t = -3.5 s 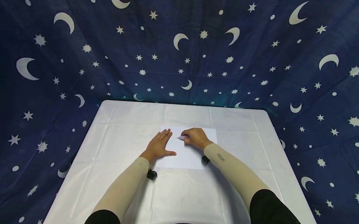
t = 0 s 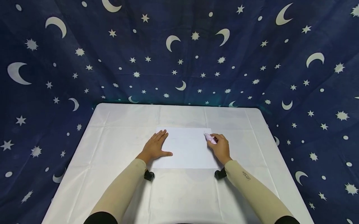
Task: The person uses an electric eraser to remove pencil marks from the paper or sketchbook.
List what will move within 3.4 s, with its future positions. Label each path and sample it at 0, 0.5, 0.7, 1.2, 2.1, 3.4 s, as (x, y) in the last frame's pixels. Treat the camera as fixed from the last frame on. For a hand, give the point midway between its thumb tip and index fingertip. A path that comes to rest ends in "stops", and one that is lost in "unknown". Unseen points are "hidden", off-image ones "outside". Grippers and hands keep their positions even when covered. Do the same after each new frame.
small lavender electric eraser: (210, 138) (222, 141) (224, 142) (224, 142) (224, 142) (222, 139)
right hand: (210, 139) (223, 141) (226, 143) (225, 143) (225, 142) (224, 140)

